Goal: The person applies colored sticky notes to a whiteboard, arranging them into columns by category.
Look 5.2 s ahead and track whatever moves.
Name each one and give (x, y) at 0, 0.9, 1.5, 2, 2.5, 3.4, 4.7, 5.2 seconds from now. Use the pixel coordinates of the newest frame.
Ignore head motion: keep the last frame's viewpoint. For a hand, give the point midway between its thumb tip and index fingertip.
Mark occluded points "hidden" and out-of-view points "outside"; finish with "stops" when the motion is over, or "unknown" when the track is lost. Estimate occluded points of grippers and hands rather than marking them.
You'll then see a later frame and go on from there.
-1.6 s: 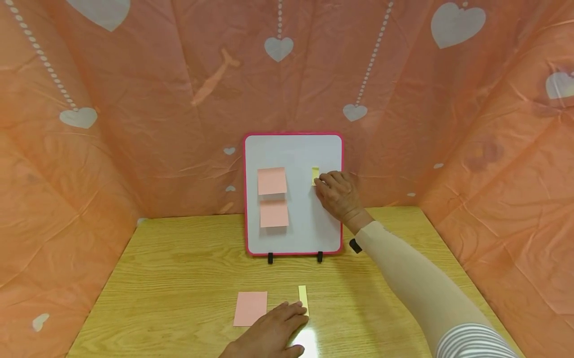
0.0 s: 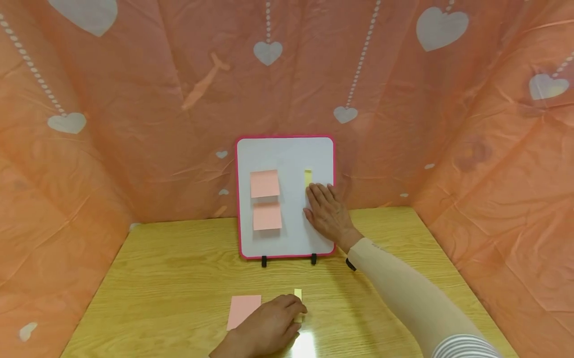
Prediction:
left hand: (300, 320) (295, 198) (302, 198) (300, 196) (301, 195) (300, 194) (294, 215) (288, 253)
right hand: (304, 198) (303, 198) (302, 199) (303, 199) (304, 200) (304, 202) (308, 219) (309, 243)

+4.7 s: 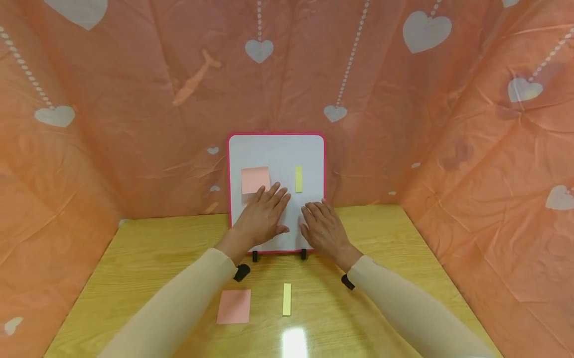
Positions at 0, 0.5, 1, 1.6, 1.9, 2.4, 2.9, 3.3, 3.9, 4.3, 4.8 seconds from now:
left hand: (285, 213) (278, 251) (279, 284) (280, 304) stops
right hand: (298, 216) (299, 241) (295, 271) (292, 296) (288, 304) (285, 312) stops

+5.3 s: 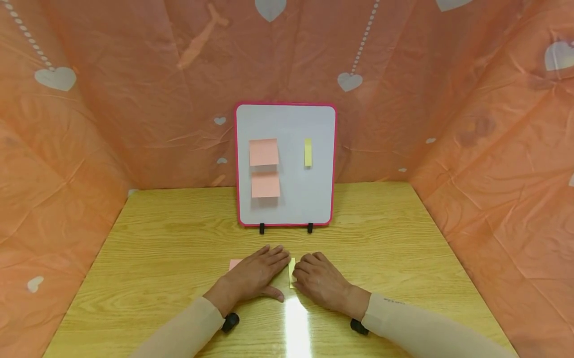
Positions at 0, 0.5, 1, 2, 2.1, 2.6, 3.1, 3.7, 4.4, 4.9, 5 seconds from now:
narrow yellow sticky note: (291, 272) (291, 271) (291, 270) (293, 268) (293, 268) (293, 267) (292, 267) (293, 263) (295, 257) (297, 251) (296, 250)
right hand: (291, 281) (292, 278) (292, 276) (294, 272) (293, 272) (294, 271) (294, 271) (293, 266) (296, 253) (299, 244) (299, 243)

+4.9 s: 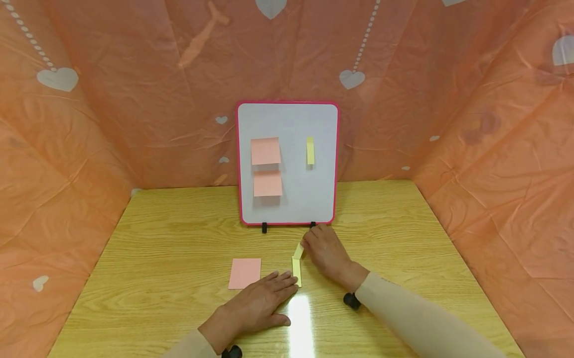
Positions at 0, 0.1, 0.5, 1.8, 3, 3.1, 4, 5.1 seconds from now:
narrow yellow sticky note: (299, 251) (299, 250) (300, 234) (311, 176) (310, 179) (310, 179) (309, 184) (309, 185)
right hand: (301, 244) (301, 242) (303, 231) (310, 180) (309, 183) (309, 184) (307, 187) (305, 194)

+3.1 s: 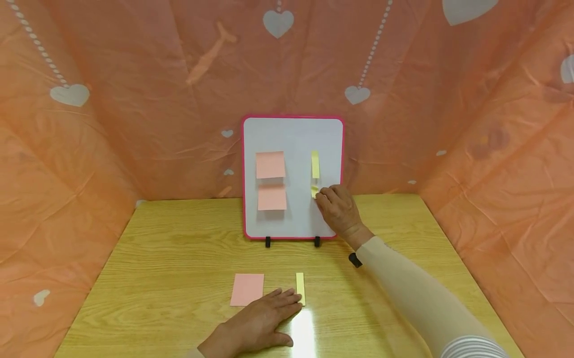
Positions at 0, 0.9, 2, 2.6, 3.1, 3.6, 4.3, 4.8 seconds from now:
narrow yellow sticky note: (315, 192) (314, 197) (314, 198) (313, 199) (314, 201) stops
right hand: (315, 196) (312, 200) (310, 206) (310, 211) (311, 212) (311, 215) stops

